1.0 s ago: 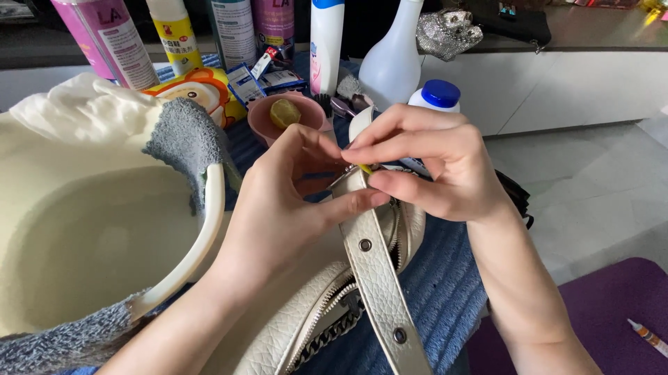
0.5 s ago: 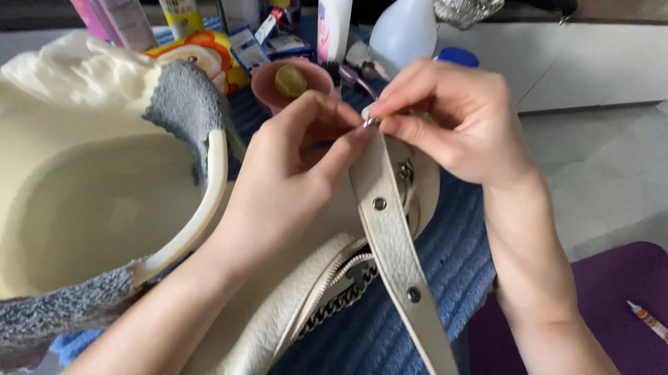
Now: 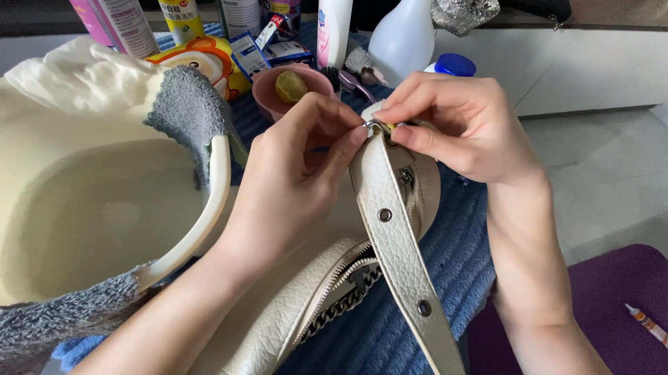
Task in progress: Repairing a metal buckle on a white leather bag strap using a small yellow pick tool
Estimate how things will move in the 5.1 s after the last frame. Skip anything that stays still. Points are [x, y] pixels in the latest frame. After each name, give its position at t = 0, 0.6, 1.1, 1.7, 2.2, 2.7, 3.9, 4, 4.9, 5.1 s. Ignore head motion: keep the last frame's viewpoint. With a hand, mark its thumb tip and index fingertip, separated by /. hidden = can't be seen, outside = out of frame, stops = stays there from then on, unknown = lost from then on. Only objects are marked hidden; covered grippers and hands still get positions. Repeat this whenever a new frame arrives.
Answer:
white leather bag strap with metal buckle: [385, 216] [387, 217] [393, 214] [395, 219] [393, 217] [382, 212] [393, 201] [390, 202] [412, 187] [409, 184]
small yellow pick tool: [390, 128] [392, 125] [389, 124] [394, 130] [385, 128] [369, 125] [365, 121] [365, 122] [370, 120] [367, 117]
left hand: [362, 134]/[357, 135] [367, 134]/[383, 123] [372, 139]/[370, 137] [390, 156]/[363, 131] [393, 147]/[375, 134] [375, 134]/[377, 118] [372, 131]/[370, 113] [372, 133]/[370, 115] [369, 134]/[370, 124] [364, 129]/[368, 119]
right hand: [394, 132]/[389, 124] [386, 132]/[400, 123] [386, 124]/[387, 114] [391, 141]/[408, 129] [388, 133]/[389, 126] [391, 134]/[398, 113] [407, 117]/[422, 97] [408, 118]/[419, 101] [429, 95]/[436, 77] [423, 96]/[425, 77]

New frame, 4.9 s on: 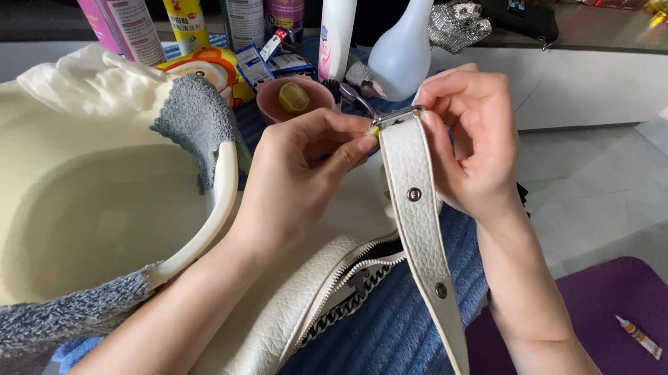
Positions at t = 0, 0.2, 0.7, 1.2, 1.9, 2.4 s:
white leather bag strap with metal buckle: [413, 195] [410, 193] [409, 187] [401, 191] [395, 195] [407, 190]
small yellow pick tool: [374, 131] [371, 128] [370, 133] [368, 135] [404, 115] hidden
left hand: [373, 144]/[374, 135] [368, 140]/[372, 130] [373, 144]/[372, 139] [367, 145]/[368, 140] [396, 123]/[392, 117] [428, 105]/[409, 114]
right hand: [430, 110]/[437, 93] [424, 110]/[425, 93] [427, 107]/[424, 88] [420, 112]/[418, 92] [405, 115]/[400, 108] [430, 110]/[423, 107]

